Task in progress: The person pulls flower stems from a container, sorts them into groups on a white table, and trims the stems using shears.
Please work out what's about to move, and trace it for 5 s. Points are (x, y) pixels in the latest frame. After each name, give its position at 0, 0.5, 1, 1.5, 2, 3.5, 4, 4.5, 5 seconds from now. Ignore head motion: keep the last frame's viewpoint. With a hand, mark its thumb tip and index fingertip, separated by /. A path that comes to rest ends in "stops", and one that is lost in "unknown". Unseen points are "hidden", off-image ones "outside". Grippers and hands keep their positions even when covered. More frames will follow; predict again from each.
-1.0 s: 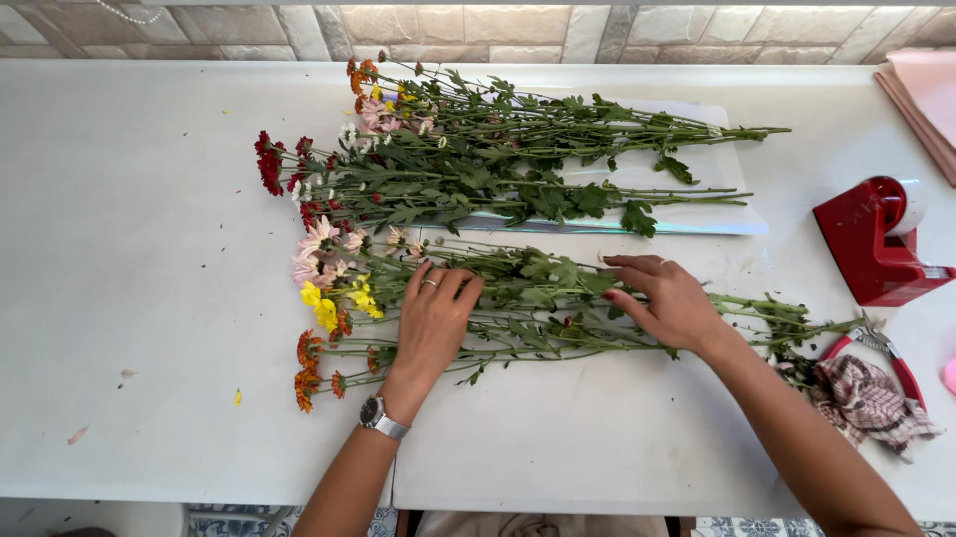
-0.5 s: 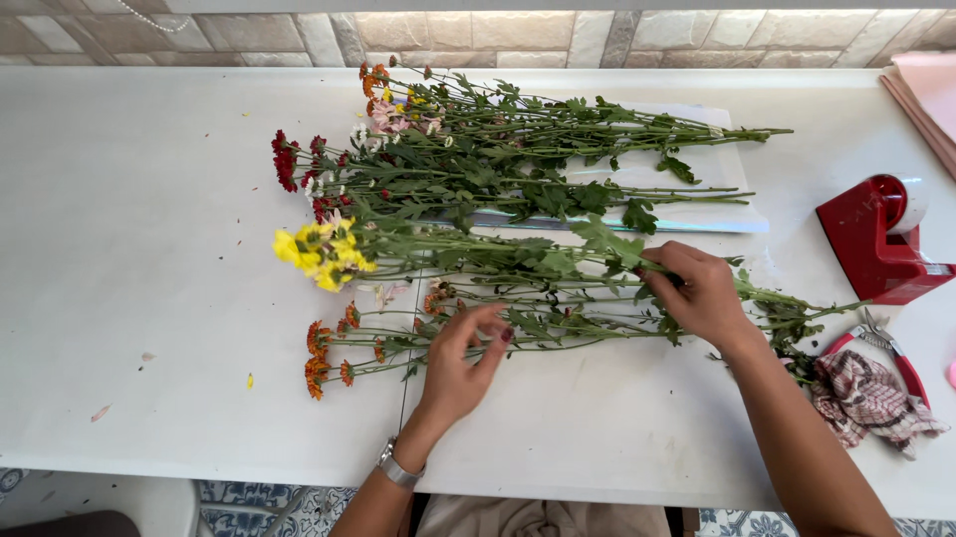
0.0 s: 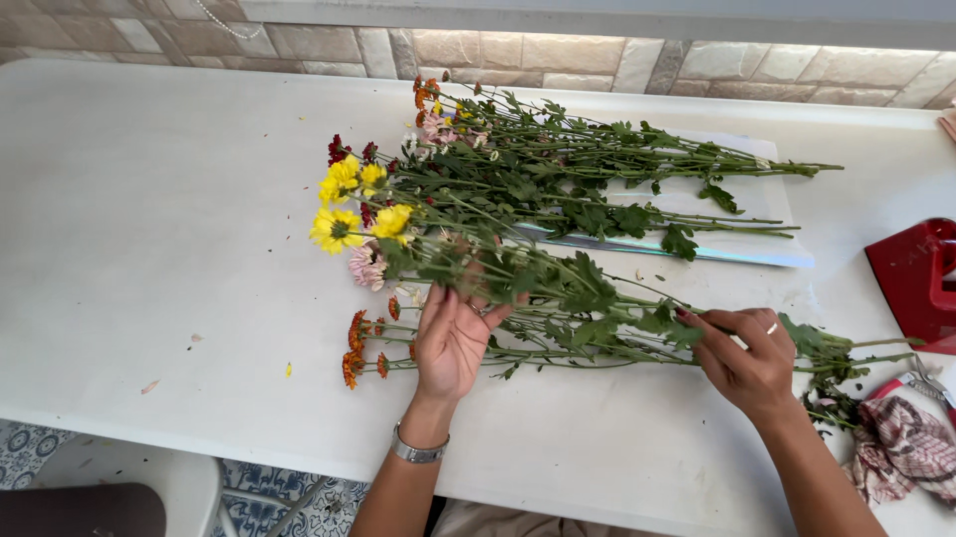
yellow chrysanthemum stem: (553, 279) (535, 296) (528, 283) (508, 277) (492, 276) (526, 294) (543, 313) (529, 304) (519, 294)
red and white checkered cloth: (905, 447) (905, 447) (905, 447) (905, 447) (905, 447) outside (867, 447) (853, 448) (864, 453)
left hand: (458, 296)/(464, 277) (441, 317)/(460, 265) (512, 315)/(513, 267) (454, 265)/(453, 253) (439, 262)/(443, 243) (560, 302)/(552, 304) (575, 323)/(562, 305) (559, 314)/(549, 299) (547, 301)/(541, 298)
right hand: (702, 329)/(689, 321) (709, 324)/(687, 322) (648, 306)/(642, 300) (726, 303)/(722, 288) (708, 313)/(707, 306) outside (831, 430)/(837, 408) (830, 436)/(831, 420) (838, 444)/(831, 424)

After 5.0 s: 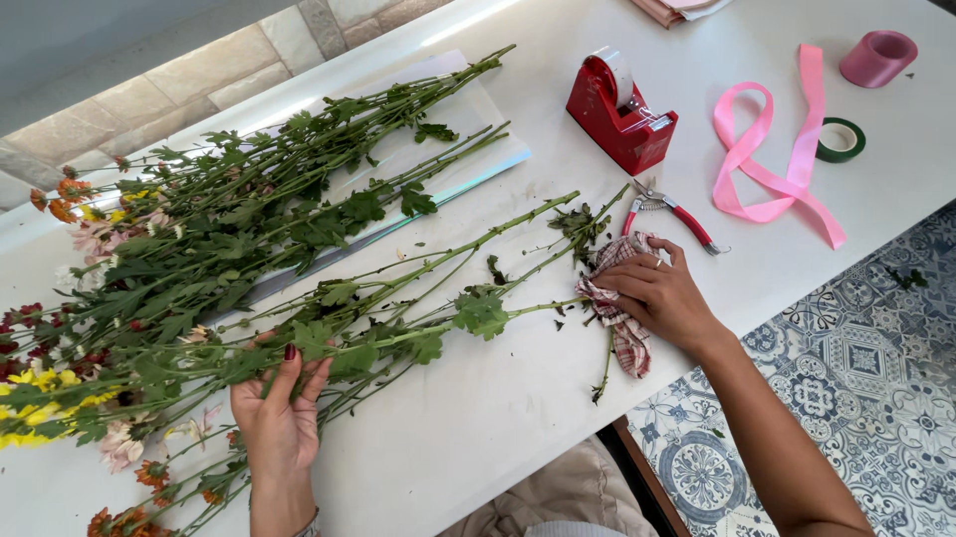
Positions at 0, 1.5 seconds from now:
yellow chrysanthemum stem: (276, 358) (205, 255)
left hand: (296, 353)/(293, 351) (192, 257)/(173, 271)
right hand: (606, 296)/(594, 283) (458, 222)/(439, 206)

